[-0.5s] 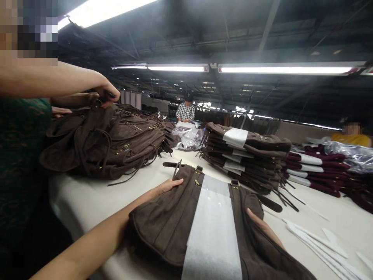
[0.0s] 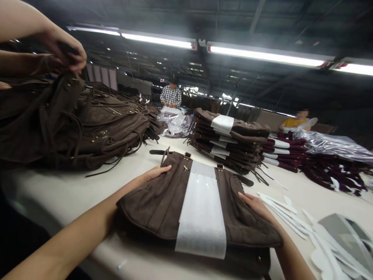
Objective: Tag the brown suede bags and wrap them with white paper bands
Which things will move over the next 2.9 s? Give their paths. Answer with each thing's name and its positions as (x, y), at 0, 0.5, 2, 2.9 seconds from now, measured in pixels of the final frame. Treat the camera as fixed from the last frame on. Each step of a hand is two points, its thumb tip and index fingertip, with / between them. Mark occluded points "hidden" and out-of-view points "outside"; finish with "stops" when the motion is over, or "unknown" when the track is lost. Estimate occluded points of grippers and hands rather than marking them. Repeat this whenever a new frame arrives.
brown suede bag with white paper band: (199, 210) (197, 209) (185, 206) (188, 204)
right hand: (239, 192)/(237, 196) (233, 197)/(231, 184) (183, 202)/(194, 189) (216, 188)/(222, 184)

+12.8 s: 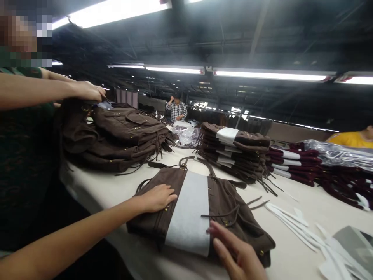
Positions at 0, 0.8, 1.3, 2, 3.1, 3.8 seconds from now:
brown suede bag with white paper band: (192, 210) (192, 218) (190, 214) (193, 219) (188, 235) (201, 219)
left hand: (176, 199)/(177, 193) (165, 172)/(159, 174) (180, 165)/(179, 163) (178, 171)/(177, 164) unknown
right hand: (213, 245)/(208, 225) (184, 204)/(188, 192) (186, 202)/(188, 191) (231, 199)/(237, 200) (256, 262)/(250, 241) (271, 227)/(274, 223)

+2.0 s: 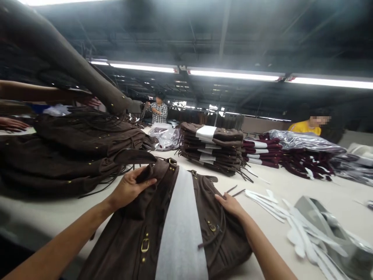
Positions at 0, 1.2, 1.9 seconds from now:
brown suede bag with white paper band: (180, 226) (176, 245) (187, 224)
right hand: (215, 196)/(221, 195) (240, 253)/(235, 233) (250, 214)/(253, 208)

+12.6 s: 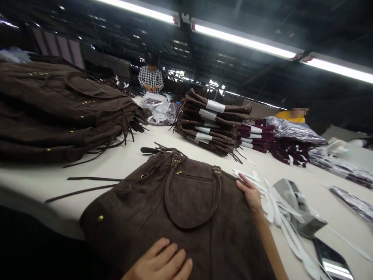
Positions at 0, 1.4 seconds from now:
brown suede bag: (184, 222) (179, 208)
left hand: (180, 270)/(193, 262) (176, 192)/(185, 183)
right hand: (237, 181)/(240, 175) (224, 186)/(222, 186)

